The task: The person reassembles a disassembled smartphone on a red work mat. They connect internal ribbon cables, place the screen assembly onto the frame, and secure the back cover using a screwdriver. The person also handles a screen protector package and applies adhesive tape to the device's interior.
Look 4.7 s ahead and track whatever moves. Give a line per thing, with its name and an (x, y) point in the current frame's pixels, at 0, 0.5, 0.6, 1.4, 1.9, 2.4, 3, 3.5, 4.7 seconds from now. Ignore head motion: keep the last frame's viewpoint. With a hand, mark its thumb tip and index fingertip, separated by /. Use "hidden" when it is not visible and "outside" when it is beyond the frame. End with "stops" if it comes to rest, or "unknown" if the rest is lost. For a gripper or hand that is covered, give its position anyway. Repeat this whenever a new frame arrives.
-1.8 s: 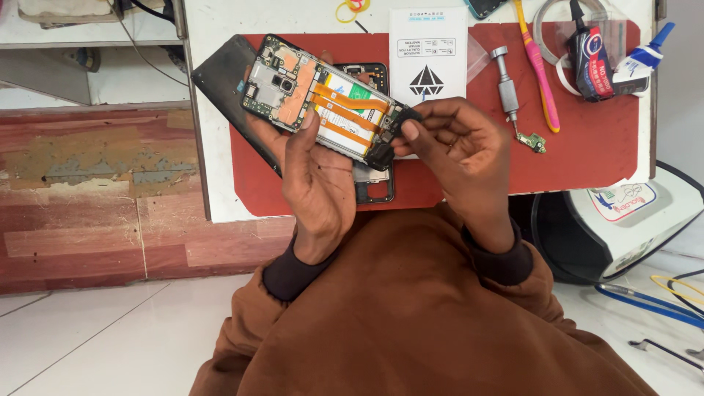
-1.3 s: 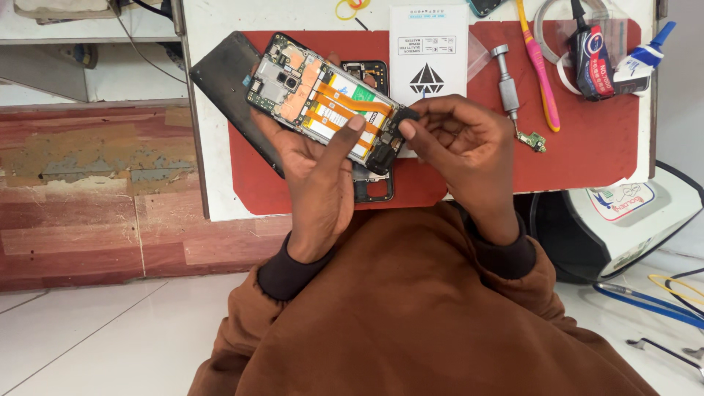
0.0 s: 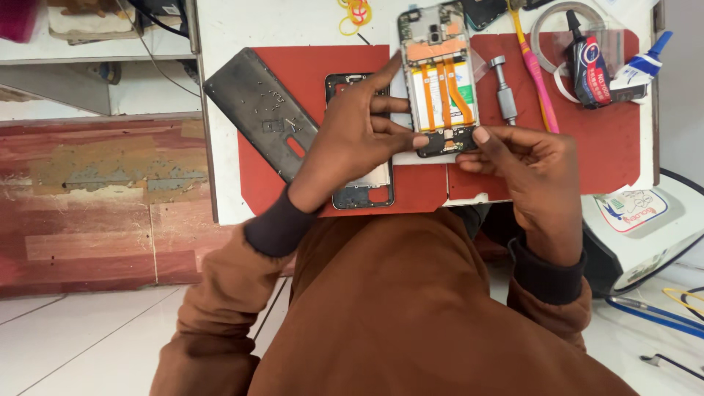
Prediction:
open phone body with battery and orange ribbon cables: (439, 80) (420, 90) (419, 90) (414, 92) (437, 87) stops
black phone midframe with silver plate: (361, 148) (361, 148) (361, 148) (344, 149) (211, 127) (307, 136) (368, 149) (388, 134) (400, 126)
small black speaker module: (449, 142) (434, 147) (429, 148) (419, 152) hidden hidden hidden hidden (466, 138)
left hand: (427, 142)/(399, 49) (298, 101)/(299, 73) (295, 112)/(293, 85) (337, 141)/(294, 83) (179, 118)/(156, 70) (283, 120)/(270, 71) (263, 109)/(328, 53) (285, 126)/(346, 62) (329, 172)/(363, 118)
right hand: (479, 133)/(471, 132) (464, 137)/(460, 134) (458, 141)/(460, 136) (412, 161)/(427, 137) (381, 124)/(388, 93) (399, 134)/(400, 115) (413, 125)/(410, 102) (452, 168)/(480, 142) (394, 179)/(407, 160)

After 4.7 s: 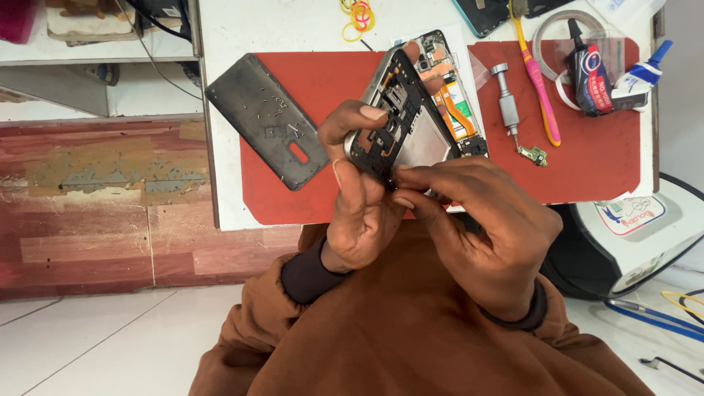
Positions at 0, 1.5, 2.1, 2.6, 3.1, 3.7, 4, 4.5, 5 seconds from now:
black phone midframe with silver plate: (412, 134) (414, 132) (409, 136) (416, 146) (438, 163) (437, 157) (427, 167) (465, 120) (457, 133)
tiny blue side button: hidden hidden hidden hidden hidden hidden (402, 215) (419, 164) (435, 116)
left hand: (339, 177)/(372, 124) (339, 173)/(371, 127) (342, 182)/(366, 141) (350, 232)/(364, 171) (376, 249)/(383, 214) (402, 253)/(391, 248) (387, 257)/(353, 169) (408, 184)/(309, 93) (411, 143)/(333, 77)
right hand: (402, 184)/(415, 166) (394, 191)/(412, 174) (392, 194)/(411, 179) (388, 204)/(404, 191) (405, 217)/(409, 206) (418, 229)/(411, 212) (403, 220)/(456, 206) (547, 166)/(554, 149) (535, 171)/(554, 158)

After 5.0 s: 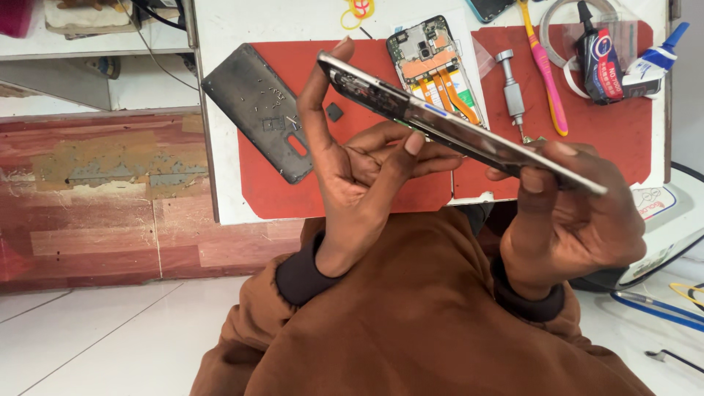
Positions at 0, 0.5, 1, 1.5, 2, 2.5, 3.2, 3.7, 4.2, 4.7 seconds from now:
black phone midframe with silver plate: (456, 126) (442, 130) (456, 122) (468, 109) (373, 133) (356, 140) (358, 147) (388, 147) (397, 139) (402, 136)
tiny blue side button: (435, 109) (415, 117) (437, 105) hidden hidden hidden hidden hidden hidden hidden
thin blue volume button: hidden hidden hidden hidden (357, 177) (334, 158) (333, 161) hidden hidden hidden
left hand: (410, 137)/(330, 69) (399, 135)/(328, 68) (395, 133)/(317, 64) (379, 144)/(328, 72) (293, 146)/(327, 58) (272, 123)/(294, 63) (286, 117)/(324, 63) (313, 116)/(389, 50) (329, 114)/(407, 55) (340, 126)/(403, 70)
right hand: (536, 165)/(555, 152) (521, 165)/(538, 150) (532, 166)/(552, 146) (545, 151)/(555, 127) (446, 162)/(438, 131) (466, 116)/(479, 99) (429, 119)/(454, 86) (386, 176)/(400, 157) (380, 178)/(390, 163) (384, 181)/(392, 165)

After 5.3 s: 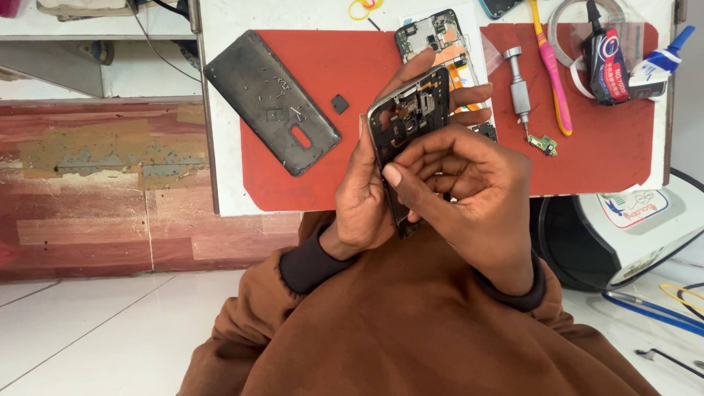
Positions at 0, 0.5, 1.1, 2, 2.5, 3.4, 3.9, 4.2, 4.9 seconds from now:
open phone body with battery and orange ribbon cables: (455, 76) (455, 76) (455, 76) (455, 76) (455, 76) (455, 76) (455, 76) (475, 81) (486, 84)
black phone midframe with silver plate: (412, 130) (403, 143) (342, 140) (381, 150) (415, 161) (515, 52) (524, 48) (579, 57) (571, 98)
thin blue volume button: hidden hidden hidden (338, 154) (363, 168) hidden hidden hidden hidden
left hand: (347, 118)/(417, 69) (337, 109)/(408, 65) (270, 116)/(312, 56) (297, 95)/(368, 45) (305, 108)/(359, 57) (423, 184)/(449, 153) (440, 181)/(454, 151) (462, 167)/(455, 60) (455, 178)/(454, 11)
right hand: (394, 172)/(400, 159) (414, 159)/(422, 145) (446, 113)/(467, 80) (459, 142)/(411, 145) (493, 152)/(404, 152) (543, 89)/(527, 65) (552, 83)/(531, 58) (612, 94)/(565, 72) (626, 107)/(596, 95)

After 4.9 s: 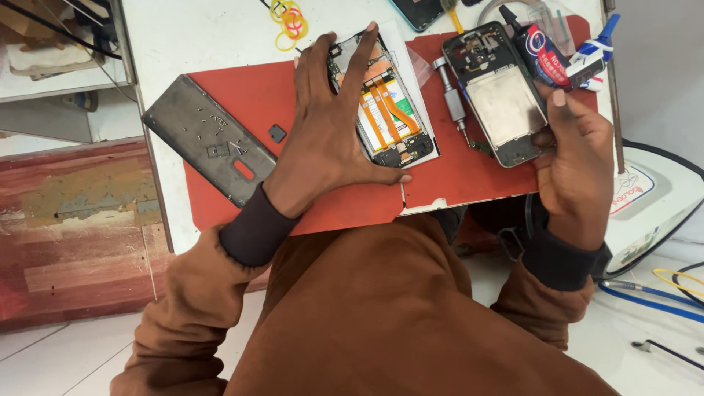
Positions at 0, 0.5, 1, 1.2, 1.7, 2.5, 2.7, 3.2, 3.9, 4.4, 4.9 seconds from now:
open phone body with battery and orange ribbon cables: (382, 99) (381, 99) (366, 114) (358, 122) (349, 130) (384, 162) (384, 163) (385, 168) (383, 169) (385, 165) (380, 160)
black phone midframe with silver plate: (497, 95) (484, 98) (477, 97) stops
small black speaker module: (404, 152) (402, 152) (386, 173) (377, 187) (367, 217) (388, 249) (383, 251) (381, 250) (376, 243) stops
left hand: (404, 182)/(367, 28) (406, 176)/(370, 22) (392, 194)/(376, 41) (397, 193)/(391, 79) (395, 228)/(331, 116) (368, 232)/(361, 151) stops
right hand: (559, 96)/(534, 86) (530, 102)/(544, 87) (399, 167)/(408, 137) (399, 165)/(400, 137) (409, 198)/(417, 159) (470, 151)/(450, 124) (451, 156)/(443, 129) (443, 164)/(444, 138) (435, 165)/(443, 141) (434, 163)/(441, 135) (438, 165)/(436, 132)

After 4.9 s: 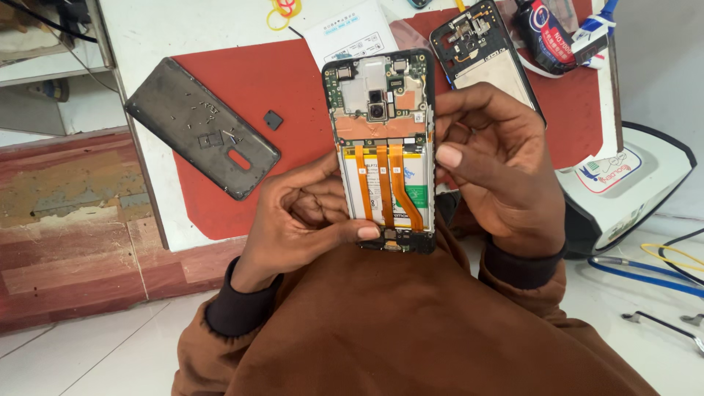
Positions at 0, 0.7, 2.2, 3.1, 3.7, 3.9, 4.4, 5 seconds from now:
open phone body with battery and orange ribbon cables: (383, 147) (376, 139) (351, 119) (334, 117) (331, 112) (338, 110) (337, 112) (326, 114)
black phone midframe with silver plate: (484, 68) (484, 68) (499, 80) (455, 74) (383, 83) (419, 63) (379, 92) (345, 103)
small black speaker module: (397, 240) (397, 226) (376, 183) (358, 188) (363, 180) (373, 180) (364, 188) hidden
left hand: (369, 225)/(359, 140) (370, 215)/(351, 132) (358, 163)/(332, 97) (272, 119)/(342, 85) (322, 145)/(329, 89) (354, 191)/(333, 90) (325, 155)/(335, 95) (287, 138)/(335, 98)
right hand: (446, 152)/(442, 117) (433, 140)/(428, 98) (555, 94)/(548, 91) (509, 135)/(485, 68) (396, 164)/(411, 100) (432, 145)/(447, 86) (381, 173)/(405, 108) (344, 186)/(358, 124)

